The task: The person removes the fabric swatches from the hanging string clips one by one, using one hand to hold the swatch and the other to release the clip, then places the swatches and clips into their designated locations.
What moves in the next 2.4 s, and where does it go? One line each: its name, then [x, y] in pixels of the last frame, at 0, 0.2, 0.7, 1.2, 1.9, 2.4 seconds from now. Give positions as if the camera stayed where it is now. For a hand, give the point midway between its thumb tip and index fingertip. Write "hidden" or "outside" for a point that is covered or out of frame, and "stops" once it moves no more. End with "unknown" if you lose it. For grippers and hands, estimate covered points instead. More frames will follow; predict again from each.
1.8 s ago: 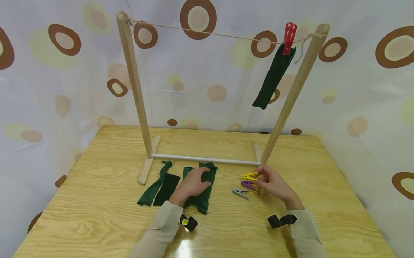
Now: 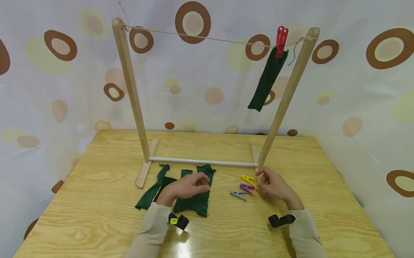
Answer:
left hand: [214, 182] [215, 183] [217, 185] [215, 171] [224, 128] [242, 107]
right hand: [259, 178] [260, 177] [257, 175] [262, 167] [278, 125] [293, 98]

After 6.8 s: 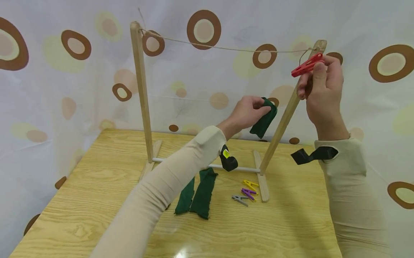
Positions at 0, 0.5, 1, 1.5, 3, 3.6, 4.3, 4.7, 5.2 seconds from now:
dark green fabric swatch: [266, 118] [265, 125] [257, 131] [248, 138] [227, 175] [224, 186] [222, 191] [223, 193] [221, 195]
red clothespin: [307, 66] [302, 90] [301, 107] [288, 130] [262, 180] [259, 185] [255, 189] [256, 190] [251, 188]
left hand: [272, 110] [271, 115] [264, 123] [255, 130] [231, 165] [227, 175] [227, 181] stops
right hand: [313, 64] [309, 86] [305, 107] [291, 133] [266, 179] [263, 184] [260, 187] stops

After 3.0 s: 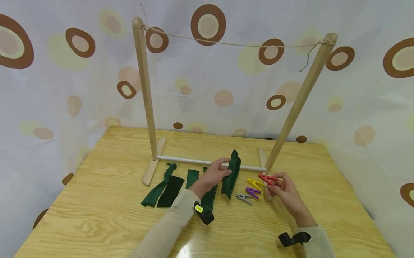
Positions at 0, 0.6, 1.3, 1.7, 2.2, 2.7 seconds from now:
dark green fabric swatch: [232, 174] [228, 185] [226, 190] [227, 192] stops
red clothespin: [268, 179] [265, 185] [261, 189] [261, 189] [256, 187] [256, 187]
left hand: [235, 163] [232, 174] [232, 180] [233, 184] [232, 182] [224, 174]
right hand: [272, 179] [268, 183] [265, 187] stops

